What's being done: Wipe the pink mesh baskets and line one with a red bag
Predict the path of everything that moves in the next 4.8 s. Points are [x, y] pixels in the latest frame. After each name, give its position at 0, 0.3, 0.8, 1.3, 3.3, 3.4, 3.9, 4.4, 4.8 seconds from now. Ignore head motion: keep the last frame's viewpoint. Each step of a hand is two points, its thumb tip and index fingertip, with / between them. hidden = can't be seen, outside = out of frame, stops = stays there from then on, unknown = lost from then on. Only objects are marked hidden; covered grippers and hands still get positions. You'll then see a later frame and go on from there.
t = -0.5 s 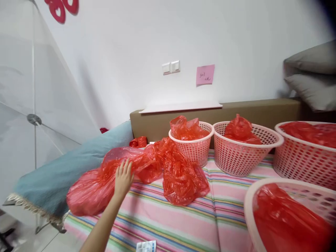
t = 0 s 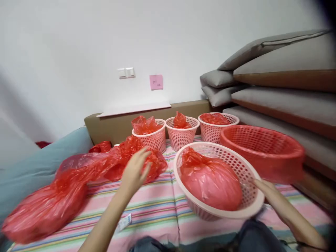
pink mesh basket: [218, 182] [212, 184] [206, 194] [197, 168] stops
filled red plastic bag: [211, 181] [206, 185] [201, 166] [205, 147] [137, 188] [132, 187] [83, 142] [74, 169] [86, 155]
filled red plastic bag: [46, 209] [46, 209] [46, 209] [46, 209] [46, 209] [38, 218] [48, 218] [52, 220] [35, 218]
left hand: [147, 165]/[149, 155] [200, 167]/[207, 161] [198, 117]/[198, 118] [211, 72]/[218, 84] [77, 199]/[76, 191] [68, 202]/[64, 198] [64, 207]/[58, 214] [70, 207]/[63, 214] [54, 205]/[44, 202]
right hand: [248, 179]/[249, 186] [254, 189]/[254, 196] [250, 176]/[241, 170] [278, 158]/[265, 128] [130, 173]/[141, 160] [129, 170]/[140, 159] [97, 132]/[106, 129] [90, 179]/[94, 165] [125, 192]/[119, 183]

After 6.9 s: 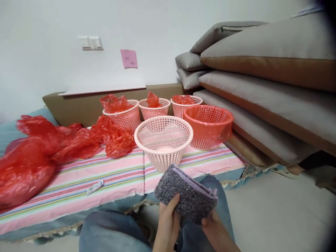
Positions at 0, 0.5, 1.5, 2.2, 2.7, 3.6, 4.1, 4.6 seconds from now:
pink mesh basket: [164, 142] [164, 142] [164, 142] [164, 142] [174, 163] [185, 169] [179, 169] [175, 174]
gray cleaning cloth with purple trim: [186, 195] [179, 215] [177, 206] [207, 193] [200, 188] [186, 179] [182, 185] [162, 166]
left hand: [176, 193]/[169, 182] [161, 198]/[161, 188] [165, 220]/[169, 203] [163, 164]/[159, 144] [163, 203]/[171, 199] [161, 216]/[160, 210] [153, 212]/[148, 198] [153, 227]/[149, 213]

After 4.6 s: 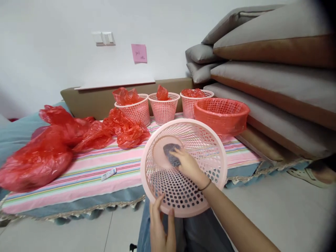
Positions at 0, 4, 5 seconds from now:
pink mesh basket: [183, 166] [185, 178] [185, 165]
gray cleaning cloth with purple trim: [173, 154] [168, 167] [171, 156]
right hand: [180, 167]/[169, 154] [172, 179]/[164, 166] [176, 166]/[168, 154]

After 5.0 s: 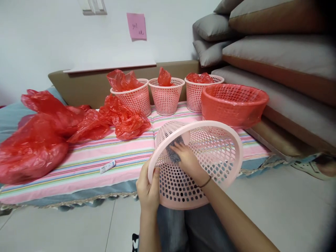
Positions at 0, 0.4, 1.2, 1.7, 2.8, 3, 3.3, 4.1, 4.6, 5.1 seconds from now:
pink mesh basket: [193, 162] [189, 162] [191, 161] [192, 162] [194, 162] [194, 161] [193, 160] [184, 124] [180, 118] [189, 142]
gray cleaning cloth with purple trim: [175, 150] [173, 156] [173, 158] [178, 184] [177, 184] [175, 187] [173, 185] [175, 135] [169, 135] [179, 147]
left hand: [157, 168]/[154, 158] [151, 175]/[148, 168] [152, 175]/[148, 168] [154, 175]/[150, 168] [156, 174]/[153, 165] [155, 174]/[152, 165] [154, 170]/[152, 163] [166, 118]/[165, 112] [162, 115]/[164, 116] [162, 144]/[160, 137]
right hand: [180, 161]/[171, 147] [176, 168]/[169, 157] [166, 160]/[167, 151] [171, 182]/[168, 168] [176, 196]/[170, 173] [175, 201]/[166, 178] [174, 193]/[167, 174] [171, 134]/[173, 127] [168, 129]/[163, 127] [174, 138]/[173, 134]

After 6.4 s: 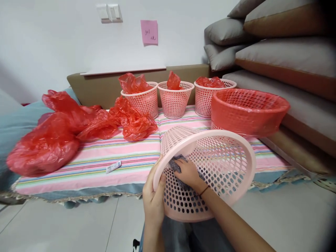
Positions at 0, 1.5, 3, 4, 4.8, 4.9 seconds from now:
pink mesh basket: [203, 172] [208, 171] [203, 169] [201, 170] [197, 165] [197, 165]
gray cleaning cloth with purple trim: [180, 171] [189, 187] [181, 166] [189, 183] [197, 206] [193, 196]
left hand: [164, 173]/[163, 163] [169, 175]/[167, 162] [165, 172]/[162, 163] [164, 176]/[156, 162] [181, 187]/[181, 181] [178, 184]/[176, 181]
right hand: [177, 171]/[174, 161] [186, 183]/[178, 166] [173, 167]/[173, 156] [202, 194]/[193, 184] [207, 182]/[201, 169] [208, 189]/[202, 170]

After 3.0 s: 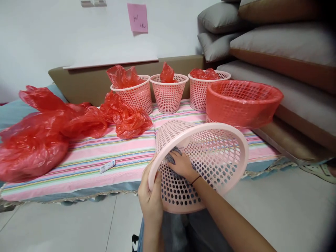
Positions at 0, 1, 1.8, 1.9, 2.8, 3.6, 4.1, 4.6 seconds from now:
pink mesh basket: [197, 165] [195, 167] [191, 162] [191, 162] [191, 162] [191, 162] [191, 162] [193, 171]
gray cleaning cloth with purple trim: [177, 162] [185, 179] [192, 203] [188, 194] [200, 211] [197, 200] [204, 178] [176, 162]
left hand: [159, 171]/[156, 161] [158, 175]/[149, 161] [176, 185]/[176, 179] [172, 182]/[171, 179] [179, 184]/[181, 198] [175, 175]/[175, 179] [147, 190]/[128, 185] [152, 178]/[149, 165]
right hand: [169, 164]/[169, 152] [198, 189]/[188, 180] [202, 178]/[196, 165] [204, 185]/[197, 166] [199, 191]/[195, 179] [222, 213]/[205, 186] [212, 180]/[209, 170] [172, 171]/[173, 160]

